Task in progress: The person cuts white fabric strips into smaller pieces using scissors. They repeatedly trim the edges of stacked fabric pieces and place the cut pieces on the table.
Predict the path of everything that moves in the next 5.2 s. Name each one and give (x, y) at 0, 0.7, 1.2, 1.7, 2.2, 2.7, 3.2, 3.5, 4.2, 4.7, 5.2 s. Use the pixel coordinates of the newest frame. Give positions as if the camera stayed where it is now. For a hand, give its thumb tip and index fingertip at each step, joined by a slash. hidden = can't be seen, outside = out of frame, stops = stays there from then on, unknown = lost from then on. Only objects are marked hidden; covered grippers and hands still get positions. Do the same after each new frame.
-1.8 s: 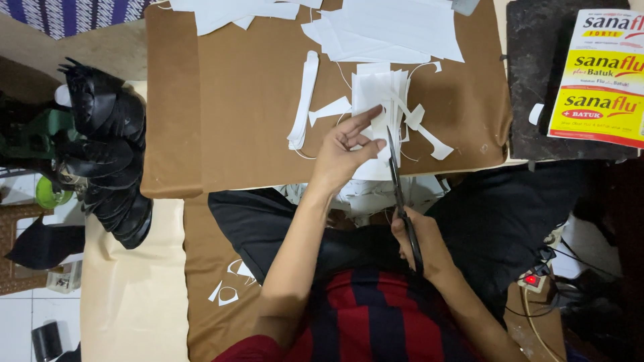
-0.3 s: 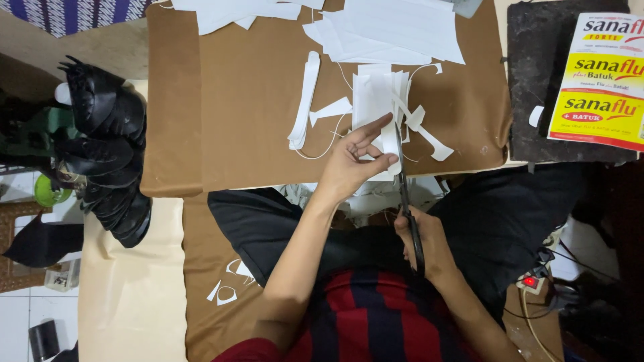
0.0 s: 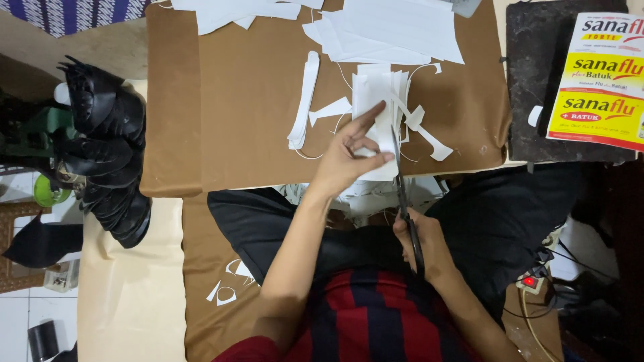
narrow white fabric strip: (383, 127) (388, 128) (388, 135) (390, 141) (391, 142) (390, 153) (393, 152) (394, 154) (396, 157) (395, 158) (392, 171)
left hand: (393, 158)/(380, 107) (392, 152)/(382, 111) (388, 146)/(379, 106) (392, 151)/(382, 110) (395, 147)/(384, 108) (392, 143)/(381, 101) (394, 155)/(384, 117) (393, 155)/(386, 116) (394, 157)/(387, 121) (395, 159)/(387, 122) (386, 130)/(387, 136)
right hand: (391, 212)/(397, 239) (396, 212)/(396, 233) (393, 211)/(398, 236) (395, 213)/(392, 230) (392, 208)/(397, 233) (390, 213)/(394, 236) (393, 208)/(396, 229) (391, 208)/(397, 232) (397, 208)/(391, 218) (396, 204)/(397, 226) (389, 211)/(394, 233)

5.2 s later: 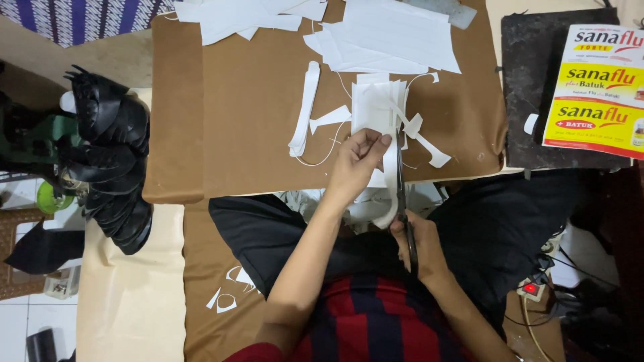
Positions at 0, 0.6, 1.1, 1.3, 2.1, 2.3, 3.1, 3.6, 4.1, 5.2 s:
black scissors: (402, 200) (406, 194) (403, 194) (403, 194) (403, 203) (402, 200) (406, 208) (444, 189) (428, 194) (409, 161)
narrow white fabric strip: (391, 178) (390, 184) (390, 164) (390, 163) (379, 159) (381, 163) (370, 160) (324, 135) (312, 96) (307, 108)
long white scrap with flared ends: (421, 138) (421, 138) (421, 138) (421, 138) (421, 138) (421, 138) (421, 138) (421, 138) (421, 138) (416, 114)
left hand: (386, 137)/(386, 143) (392, 153)/(392, 161) (391, 152)/(393, 160) (390, 153)/(391, 160) (391, 160)/(393, 162) (392, 165)/(395, 165) (378, 168)/(374, 167) (325, 126)/(328, 116) (316, 88)/(297, 86) (381, 131)/(382, 103)
right hand: (390, 217)/(395, 239) (396, 216)/(396, 235) (401, 215)/(395, 232) (400, 216)/(394, 233) (405, 220)/(396, 240) (406, 219)/(391, 234) (409, 224)/(413, 250) (430, 198)/(436, 232) (417, 204)/(424, 232) (418, 173)/(426, 166)

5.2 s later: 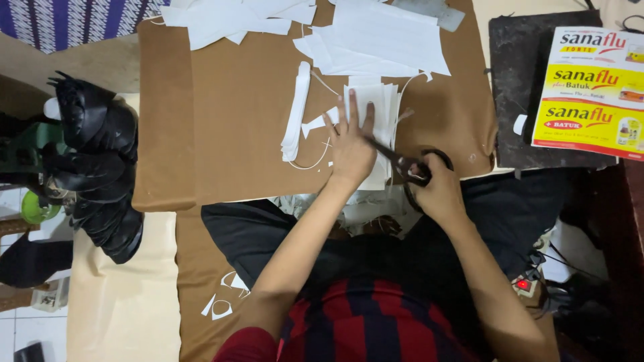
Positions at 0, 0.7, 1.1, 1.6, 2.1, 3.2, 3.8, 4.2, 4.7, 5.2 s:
black scissors: (401, 163) (406, 142) (426, 169) (403, 105) (426, 96) (488, 92) (417, 100) (425, 130) (439, 157) (437, 187)
stack of white fabric rectangles: (373, 133) (373, 133) (373, 133) (367, 128) (371, 138) (444, 113) (389, 134) stops
white fabric sheet: hidden hidden hidden hidden hidden hidden hidden (380, 135) (384, 127) (393, 121)
long white scrap with flared ends: (406, 117) (415, 122) (411, 198) hidden hidden hidden hidden hidden hidden hidden
triangular white fabric scrap: (319, 122) (319, 122) (319, 122) (319, 122) (319, 122) (388, 141) hidden hidden hidden hidden
left hand: (372, 133)/(371, 105) (376, 125)/(359, 103) (352, 128)/(354, 117) (394, 170)/(387, 183) (381, 133)/(340, 92) (383, 137)/(370, 113) (384, 144)/(366, 132) (379, 148)/(361, 141) (370, 131)/(366, 135) (386, 152)/(383, 126)
right hand: (409, 175)/(418, 168) (405, 171)/(415, 162) (422, 199)/(437, 184) (395, 134)/(415, 121) (417, 121)/(437, 113) (445, 113)/(471, 111) (398, 133)/(422, 119) (416, 151)/(429, 145) (410, 156)/(423, 166) (417, 207)/(425, 206)

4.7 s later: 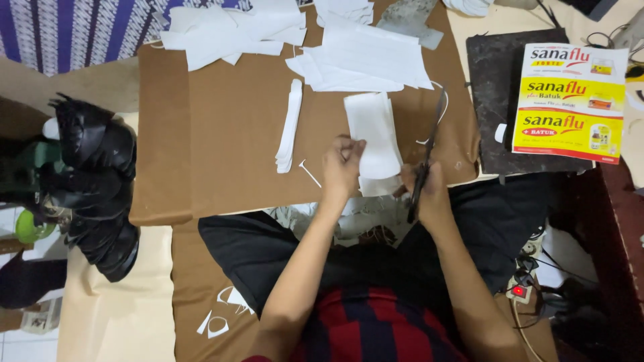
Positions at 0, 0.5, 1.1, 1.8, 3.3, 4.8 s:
black scissors: (426, 163) (425, 191) (401, 222) (401, 214) stops
white fabric sheet: (374, 137) (381, 130) (392, 133) (395, 138) stops
left hand: (360, 141)/(358, 145) (376, 160)/(372, 135) (383, 167)/(376, 129) (388, 174)/(384, 137) stops
right hand: (399, 163)/(412, 172) (407, 211)/(414, 210) (391, 241)/(385, 232) (395, 239)/(390, 235) (397, 231)/(396, 246) (392, 224)/(396, 250)

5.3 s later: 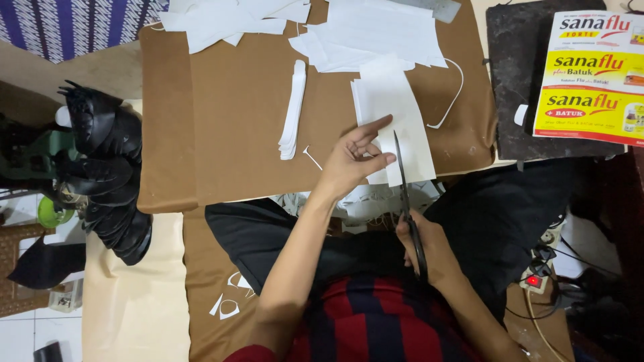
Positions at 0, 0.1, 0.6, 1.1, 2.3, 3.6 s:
left hand: (393, 158)/(386, 122) (393, 161)/(387, 125) (393, 160)/(386, 125) (393, 157)/(384, 121) (391, 149)/(379, 112) (388, 146)/(378, 110)
right hand: (397, 214)/(397, 237) (396, 213)/(397, 236) (395, 213)/(399, 241) (394, 213)/(394, 237) (395, 212)/(395, 236) (393, 194)/(394, 221)

